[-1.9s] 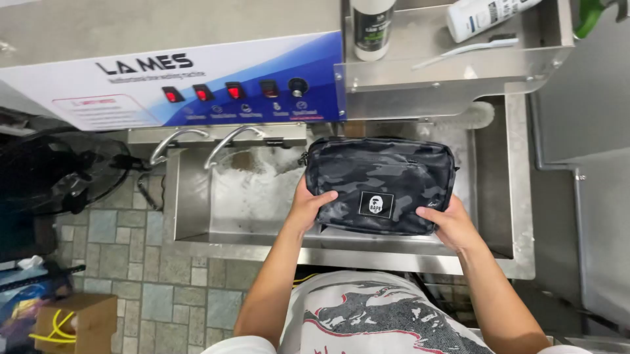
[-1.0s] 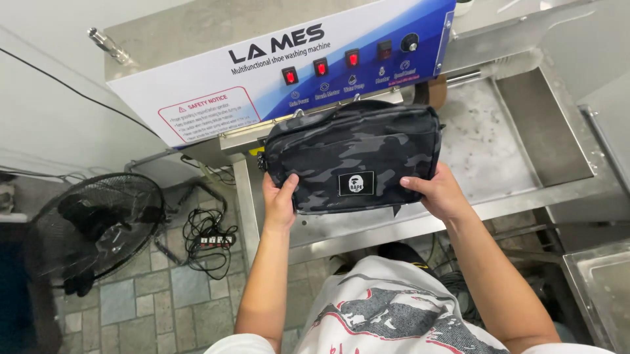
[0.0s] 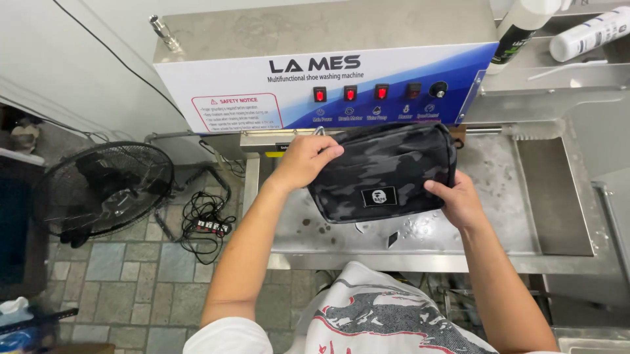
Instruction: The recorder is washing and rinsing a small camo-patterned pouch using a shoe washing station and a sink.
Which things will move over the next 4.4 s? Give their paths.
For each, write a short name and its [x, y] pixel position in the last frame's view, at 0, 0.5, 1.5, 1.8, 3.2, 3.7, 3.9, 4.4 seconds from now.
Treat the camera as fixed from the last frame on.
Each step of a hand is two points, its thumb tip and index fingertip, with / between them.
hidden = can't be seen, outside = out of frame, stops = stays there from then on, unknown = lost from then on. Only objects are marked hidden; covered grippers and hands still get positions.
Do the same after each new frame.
black camo pouch: [382, 173] [372, 177] [346, 178] [341, 180] [304, 207] [308, 196] [314, 187] [322, 185]
left hand: [340, 151]/[336, 151] [358, 183]/[376, 166] [301, 172]/[316, 144] [272, 171]/[308, 147] [328, 221]/[331, 192] [329, 192]/[333, 167] [329, 180]/[333, 158] [318, 184]/[323, 162]
right hand: [428, 185]/[426, 171] [413, 174]/[410, 166] [393, 184]/[389, 168] [393, 186]/[389, 167] [338, 249]/[343, 231] [352, 247]/[367, 225] [365, 240]/[382, 214] [389, 228]/[399, 215]

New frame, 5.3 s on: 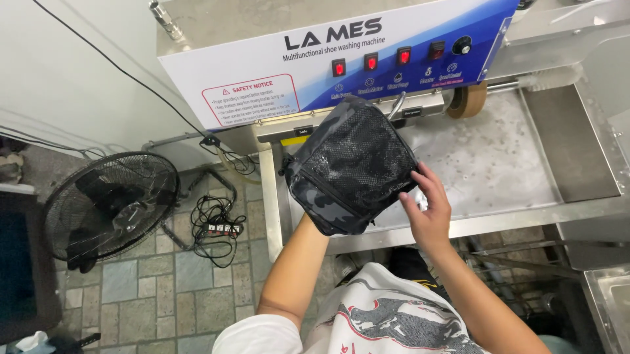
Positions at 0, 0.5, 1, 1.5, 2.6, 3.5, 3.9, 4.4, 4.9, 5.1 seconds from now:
black camo pouch: [350, 165] [352, 177] [354, 200] [364, 185] [361, 150] [358, 166] [355, 172] [366, 172] [359, 163] [361, 161]
left hand: [348, 173]/[351, 157] [336, 175]/[344, 162] [330, 172]/[339, 159] [347, 165]/[351, 152] [323, 137]/[338, 124] [328, 149]/[330, 143] [327, 150]/[329, 147] [329, 163]/[336, 164] [332, 155]/[338, 153] [335, 151]/[345, 147]
right hand: [401, 195]/[411, 172] [404, 197]/[433, 162] [438, 198]/[441, 169] [423, 175]/[418, 163] [413, 193]/[403, 200] [368, 148]/[371, 144] [368, 157]/[369, 153] [364, 157]/[364, 158] [351, 172]/[361, 153] [356, 170]/[371, 159]

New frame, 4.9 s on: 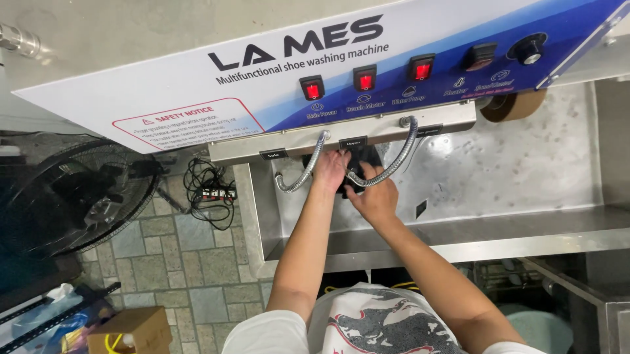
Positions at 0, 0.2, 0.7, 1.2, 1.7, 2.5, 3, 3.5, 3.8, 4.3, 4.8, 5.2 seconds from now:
black camo pouch: [360, 163] [362, 164] [334, 168] [331, 170] [307, 166] [344, 168] [356, 175] [364, 184] [357, 170] [374, 174] [350, 183] [346, 171]
left hand: [328, 142]/[336, 141] [331, 145]/[344, 140] [334, 169]/[334, 174] [323, 161]/[316, 150] [326, 150]/[330, 163] [300, 161]/[297, 157] [325, 151]/[326, 142] [339, 140]/[334, 129] [322, 137]/[323, 129] [332, 160]/[332, 154] [330, 198]/[317, 172] [318, 177]/[319, 158]
right hand: [348, 187]/[361, 164] [355, 180]/[374, 167] [356, 147]/[348, 151] [356, 141]/[347, 138] [333, 146]/[331, 143] [341, 164]/[343, 169] [346, 174]/[348, 174] [366, 168]/[357, 153] [361, 153]/[360, 142] [369, 181]/[358, 157] [382, 199]/[380, 195] [382, 151]/[366, 141]

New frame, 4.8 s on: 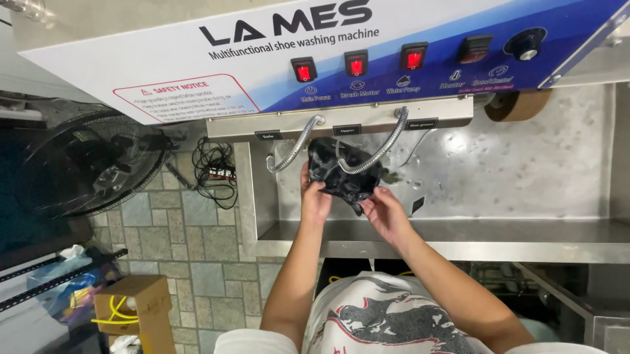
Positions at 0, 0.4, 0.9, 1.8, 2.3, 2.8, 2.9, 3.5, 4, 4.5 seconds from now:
black camo pouch: [345, 172] [342, 159] [352, 151] [353, 168] [343, 178] [351, 176] [350, 175] [340, 157] [336, 167] [325, 156]
left hand: [323, 185]/[313, 158] [314, 163]/[317, 144] [330, 140]/[328, 130] [313, 176]/[311, 159] [324, 187]/[330, 170] [320, 194]/[326, 176] [319, 186]/[321, 164] [335, 182]/[328, 166] [332, 193]/[335, 182] [333, 168]/[333, 154]
right hand: [375, 191]/[373, 187] [379, 143]/[365, 131] [373, 137]/[361, 124] [382, 194]/[374, 173] [374, 183]/[379, 178] [380, 164]/[362, 165] [385, 163]/[364, 156] [354, 157]/[332, 155] [360, 137]/[348, 134] [353, 122]/[338, 116]

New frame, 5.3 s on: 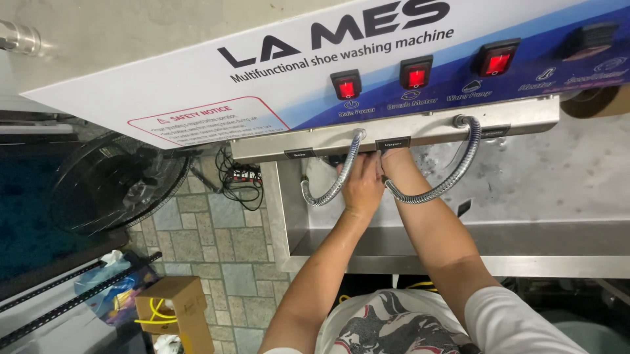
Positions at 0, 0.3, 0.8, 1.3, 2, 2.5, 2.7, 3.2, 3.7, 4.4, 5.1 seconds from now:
black camo pouch: [345, 158] [372, 167] [369, 172] [395, 173] [413, 160] [409, 170] [419, 168] [412, 174] [383, 192] [352, 225] [359, 251]
left hand: [378, 169]/[382, 152] [360, 165]/[359, 150] [342, 171]/[341, 171] [385, 189]/[391, 183] [370, 124]/[384, 118] [349, 155]/[372, 140] [365, 144]/[386, 135] [353, 151]/[374, 140] [342, 201]/[357, 182] [319, 245]/[341, 211] [316, 290]/[337, 252]
right hand: [413, 111]/[393, 101] [422, 110]/[399, 94] [409, 139]/[397, 129] [422, 181]/[403, 171] [420, 150]/[396, 157] [414, 186]/[393, 190] [417, 175]/[399, 186] [412, 190]/[397, 201] [415, 226]/[410, 243] [373, 259]/[373, 217] [381, 344]/[361, 320]

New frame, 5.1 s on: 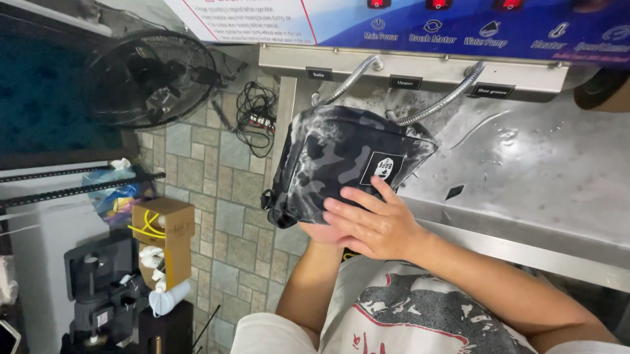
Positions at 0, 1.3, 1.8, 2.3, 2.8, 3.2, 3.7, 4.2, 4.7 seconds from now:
black camo pouch: [346, 163] [342, 151] [348, 153] [375, 125] [395, 105] [359, 100] [360, 102] [355, 99] [366, 102]
left hand: [299, 193]/[328, 165] [325, 133]/[365, 134] [334, 138]/[373, 138] [354, 103]/[389, 92] [370, 60]/[396, 44] [367, 76]/[387, 62] [364, 66]/[382, 56] [369, 64]/[385, 53] [364, 69]/[379, 59]
right hand: [341, 239]/[330, 210] [437, 173]/[440, 129] [430, 163]/[447, 128] [423, 153]/[430, 138] [425, 104]/[429, 104] [411, 90]/[410, 101] [398, 90]/[408, 90] [406, 77]/[419, 70] [399, 85]/[405, 79]

